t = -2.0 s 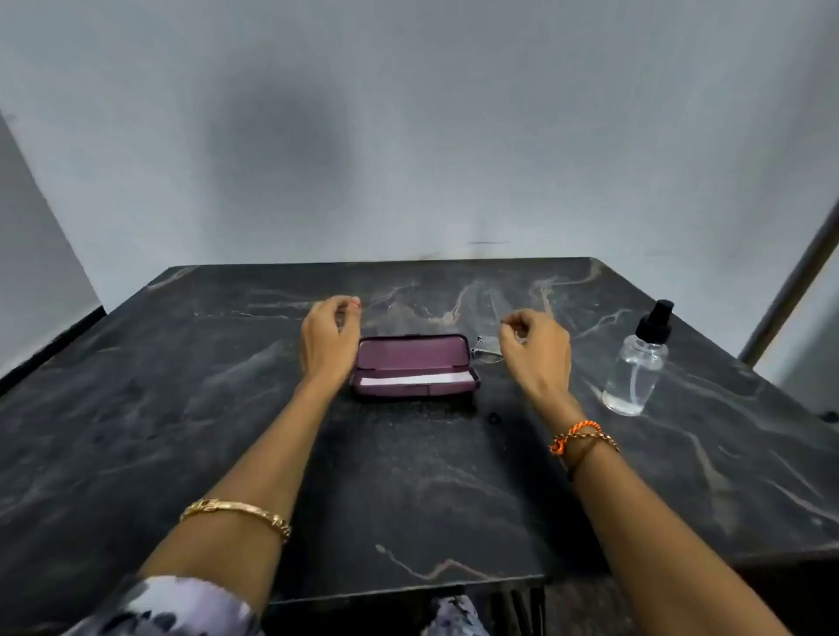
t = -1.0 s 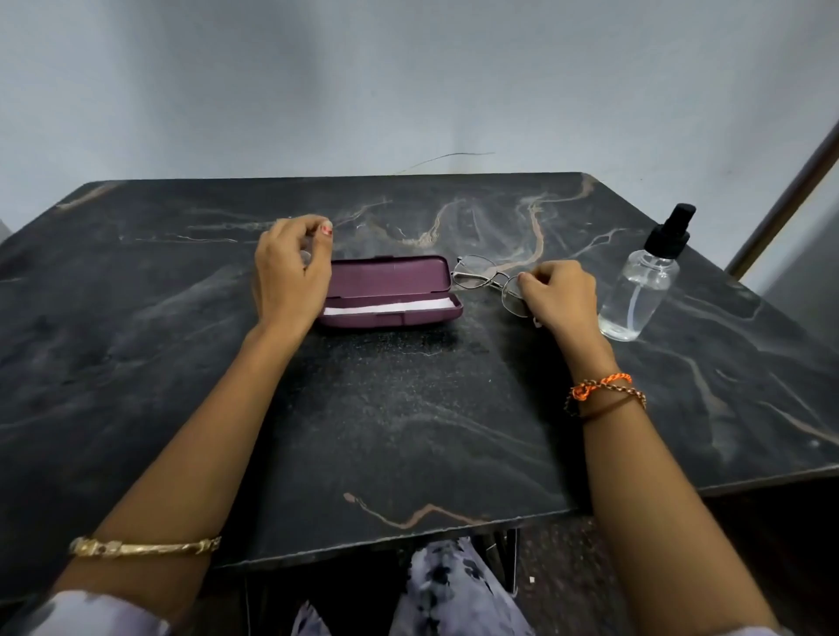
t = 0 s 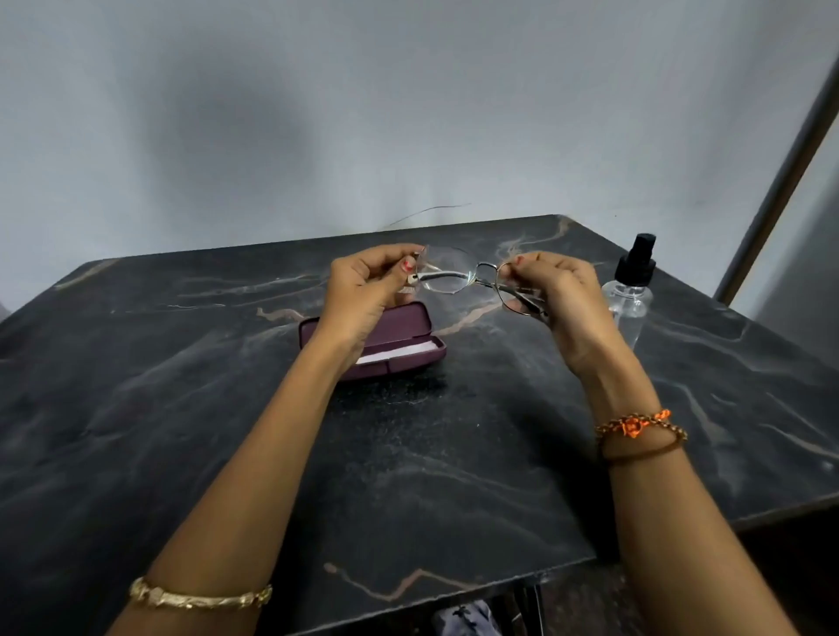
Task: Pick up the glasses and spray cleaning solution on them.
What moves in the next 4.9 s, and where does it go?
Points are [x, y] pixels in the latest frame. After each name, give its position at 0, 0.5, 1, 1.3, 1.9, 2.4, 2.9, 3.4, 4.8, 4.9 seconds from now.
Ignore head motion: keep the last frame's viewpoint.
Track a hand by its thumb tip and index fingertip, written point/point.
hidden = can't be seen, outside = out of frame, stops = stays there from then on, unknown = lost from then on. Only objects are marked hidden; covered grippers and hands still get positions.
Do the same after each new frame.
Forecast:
metal-framed glasses: [482, 278] [447, 254] [439, 241] [454, 237] [464, 230] [466, 238] [482, 228] [520, 197] [528, 240] [528, 239]
clear spray bottle with black nozzle: [628, 300] [628, 300] [628, 300] [628, 300] [628, 300] [628, 300] [628, 300] [628, 300] [558, 304] [558, 302]
left hand: [411, 262]/[418, 243] [372, 238]/[374, 227] [368, 234]/[366, 224] [379, 229]/[385, 224] [374, 222]/[386, 213] [381, 230]/[389, 220] [381, 204]/[391, 201] [434, 202]/[439, 202] [457, 237]/[459, 232] [457, 237]/[459, 232]
right hand: [510, 262]/[499, 269] [520, 240]/[490, 252] [533, 238]/[481, 235] [548, 230]/[511, 254] [551, 220]/[522, 248] [548, 225]/[530, 230] [631, 206]/[655, 176] [576, 280]/[640, 218] [533, 310]/[541, 224] [533, 308]/[545, 221]

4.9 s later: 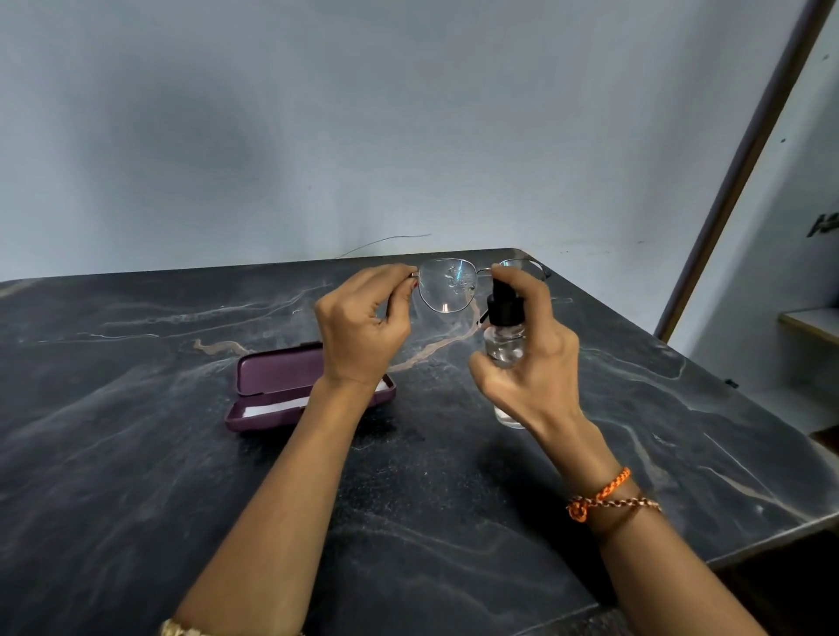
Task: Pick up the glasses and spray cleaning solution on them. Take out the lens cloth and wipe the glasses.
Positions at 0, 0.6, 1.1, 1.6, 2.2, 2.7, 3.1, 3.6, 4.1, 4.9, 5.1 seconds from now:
metal-framed glasses: [478, 281] [457, 266] [461, 270] [461, 272] [448, 264] [445, 257] [422, 245] [237, 224] [237, 268] [248, 274] [250, 276]
clear spray bottle with black nozzle: [506, 348] [551, 342] [544, 343] [550, 340] [546, 339] [546, 345] [549, 352] stops
white lens cloth: [282, 405] [282, 405] [282, 405] [282, 405] [282, 405] [282, 405] [282, 405] [282, 405] [282, 405] [294, 410] [297, 391]
left hand: [408, 275]/[410, 270] [380, 267]/[382, 261] [382, 266]/[384, 263] [384, 268]/[385, 262] [369, 265]/[372, 257] [366, 268]/[371, 262] [337, 251]/[342, 245] [143, 250]/[148, 252] [147, 288]/[148, 282] [153, 287]/[152, 281] [155, 288]/[153, 279]
right hand: [483, 350]/[493, 265] [529, 336]/[560, 249] [519, 336]/[539, 266] [524, 332]/[559, 248] [525, 340]/[574, 251] [506, 340]/[569, 267] [532, 301]/[588, 259] [365, 333]/[363, 341] [357, 390]/[364, 375] [362, 384]/[366, 388] [352, 358]/[361, 364]

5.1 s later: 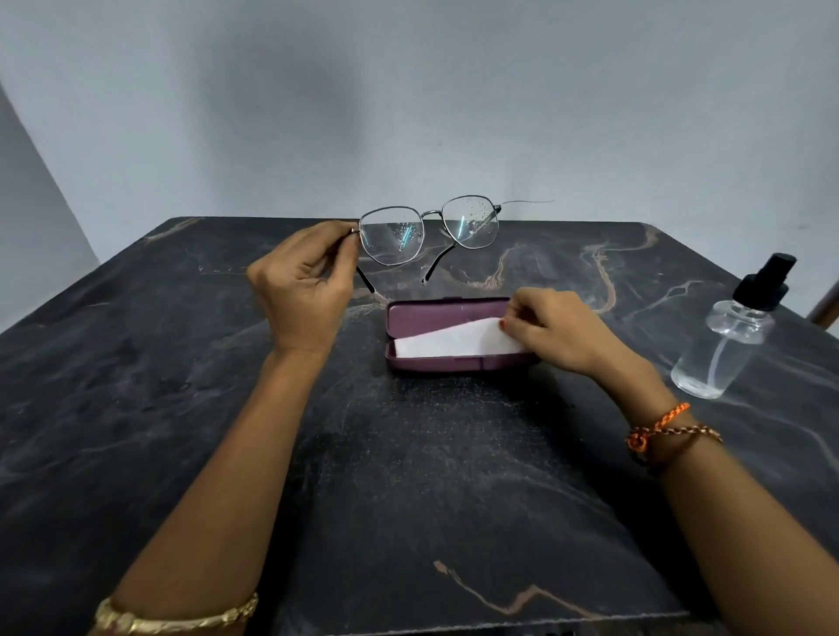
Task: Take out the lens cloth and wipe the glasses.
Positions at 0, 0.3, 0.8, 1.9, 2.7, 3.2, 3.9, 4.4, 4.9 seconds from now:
metal-framed glasses: [431, 224] [431, 221] [440, 223] [478, 225] [509, 258] [535, 260] [566, 236] [552, 242] [553, 243]
white lens cloth: [461, 341] [470, 316] [517, 265] [592, 229] [565, 246] [598, 239] [652, 224] [616, 241] [626, 229]
left hand: [351, 228]/[348, 220] [349, 226]/[347, 218] [358, 230]/[353, 221] [394, 242]/[393, 233] [428, 259]/[429, 254] [467, 267]/[467, 240] [498, 228]/[489, 216] [486, 234]/[496, 234] [478, 243]/[482, 234]
right hand: [500, 317]/[507, 324] [502, 282]/[505, 287] [547, 256]/[541, 245] [612, 246]/[573, 215] [549, 241]/[543, 241] [602, 222]/[592, 227] [659, 207]/[626, 204] [602, 221]/[607, 217] [636, 211]/[607, 218]

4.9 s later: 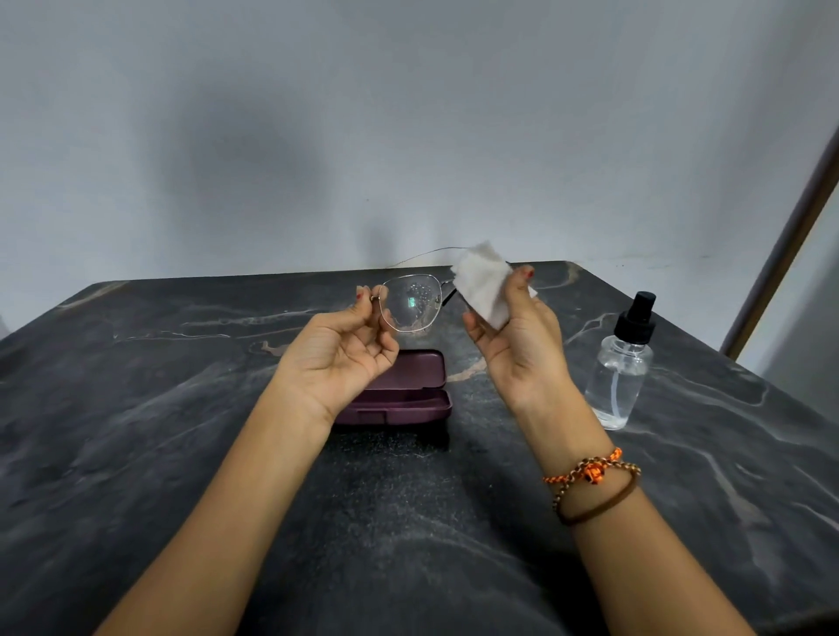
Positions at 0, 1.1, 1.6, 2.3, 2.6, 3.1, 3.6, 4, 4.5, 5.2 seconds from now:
metal-framed glasses: [444, 294] [439, 290] [426, 298] [444, 294] [409, 296] [461, 289] [473, 294] [470, 299] [454, 307] [455, 302]
white lens cloth: [488, 282] [491, 256] [464, 277] [484, 268] [458, 299] [519, 253] [515, 254] [515, 251] [486, 275] [491, 265]
left hand: [376, 297]/[375, 290] [367, 286]/[366, 291] [368, 291]/[368, 293] [377, 295]/[376, 294] [368, 291]/[367, 290] [398, 286]/[392, 275] [402, 300]/[416, 289] [410, 322]/[420, 307] [406, 318]/[414, 311] [390, 318]/[390, 283]
right hand: [516, 261]/[491, 268] [479, 273]/[486, 265] [468, 282]/[484, 262] [481, 274]/[496, 263] [458, 292]/[477, 264] [514, 258]/[516, 254] [510, 261]/[521, 259] [510, 263]/[513, 262] [483, 278]/[499, 260] [489, 273]/[494, 264]

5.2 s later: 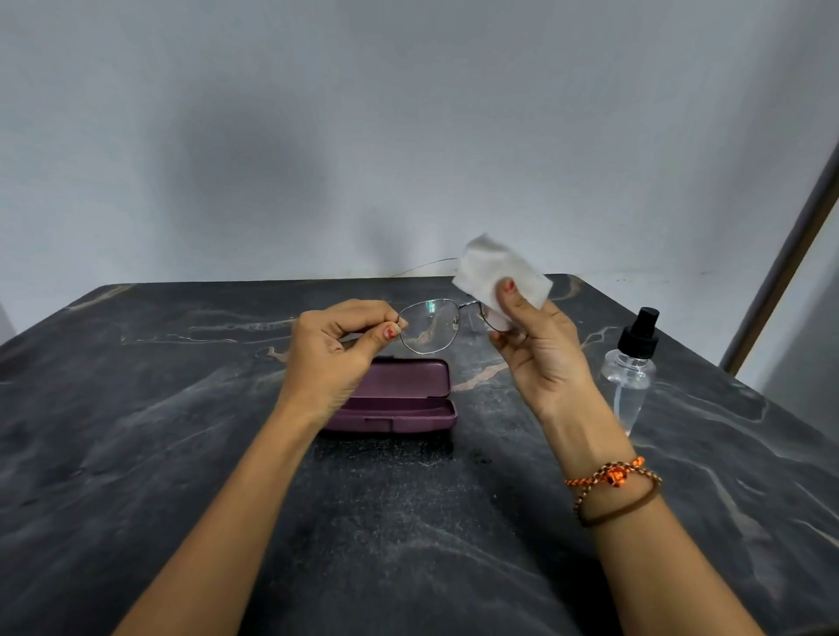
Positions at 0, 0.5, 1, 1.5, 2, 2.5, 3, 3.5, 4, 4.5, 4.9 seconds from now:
metal-framed glasses: [464, 313] [465, 306] [469, 312] [471, 314] [442, 303] [436, 278] [455, 274] [437, 271] [473, 272] [482, 272] [501, 292]
white lens cloth: [499, 278] [512, 272] [515, 279] [513, 287] [492, 304] [500, 288] [459, 298] [448, 310] [444, 309] [442, 319] [445, 305]
left hand: [400, 327]/[401, 294] [400, 323]/[403, 291] [403, 328]/[405, 300] [404, 324]/[409, 296] [381, 308]/[389, 293] [370, 296]/[375, 280] [386, 307]/[382, 286] [376, 303]/[374, 292] [406, 315]/[397, 279] [423, 328]/[428, 303] [428, 324]/[427, 305]
right hand: [497, 286]/[502, 277] [513, 282]/[510, 280] [512, 280]/[508, 278] [510, 287]/[506, 272] [489, 302]/[490, 293] [501, 284]/[493, 279] [453, 300]/[442, 294] [452, 305]/[445, 308] [436, 303]/[429, 293] [437, 313]/[441, 285] [444, 306]/[431, 294]

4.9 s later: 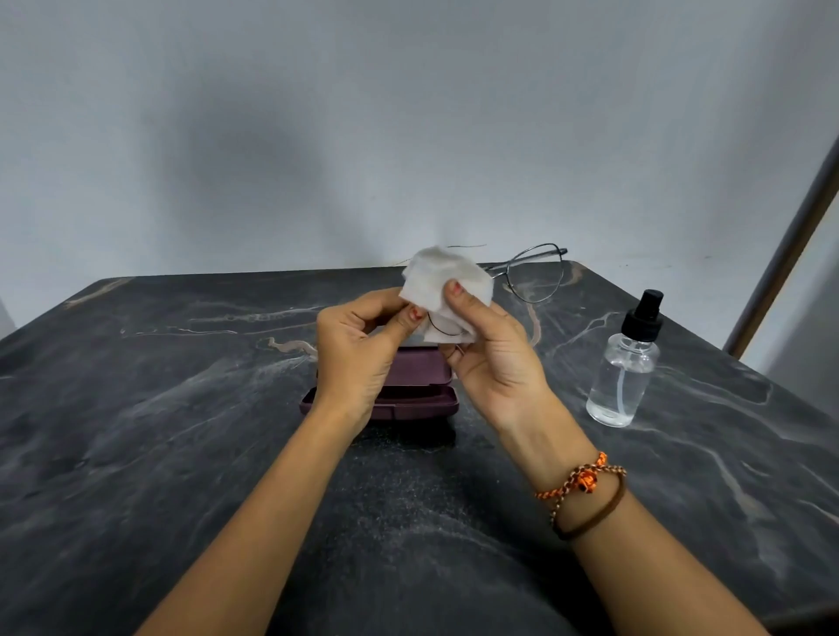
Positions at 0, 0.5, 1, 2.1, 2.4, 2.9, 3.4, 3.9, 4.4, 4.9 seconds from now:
metal-framed glasses: [501, 275] [497, 275] [494, 282] [477, 284] [487, 277] [495, 268] [502, 274] [502, 286] [499, 292] [497, 293]
white lens cloth: [444, 290] [438, 296] [439, 311] [434, 314] [439, 294] [446, 294] [450, 293] [450, 294] [444, 304] [442, 306]
left hand: [428, 310]/[426, 290] [426, 311]/[428, 292] [417, 322]/[427, 290] [401, 299]/[405, 288] [410, 304]/[411, 288] [422, 309]/[427, 291] [419, 308]/[425, 289] [411, 306]/[416, 289] stops
right hand: [443, 290]/[430, 279] [432, 294]/[437, 281] [427, 309]/[442, 281] [427, 315]/[428, 295] [433, 294]/[433, 291] [440, 293]/[436, 281] [439, 295]/[445, 273] [437, 298]/[448, 274] [429, 304]/[437, 284] [424, 306]/[429, 287]

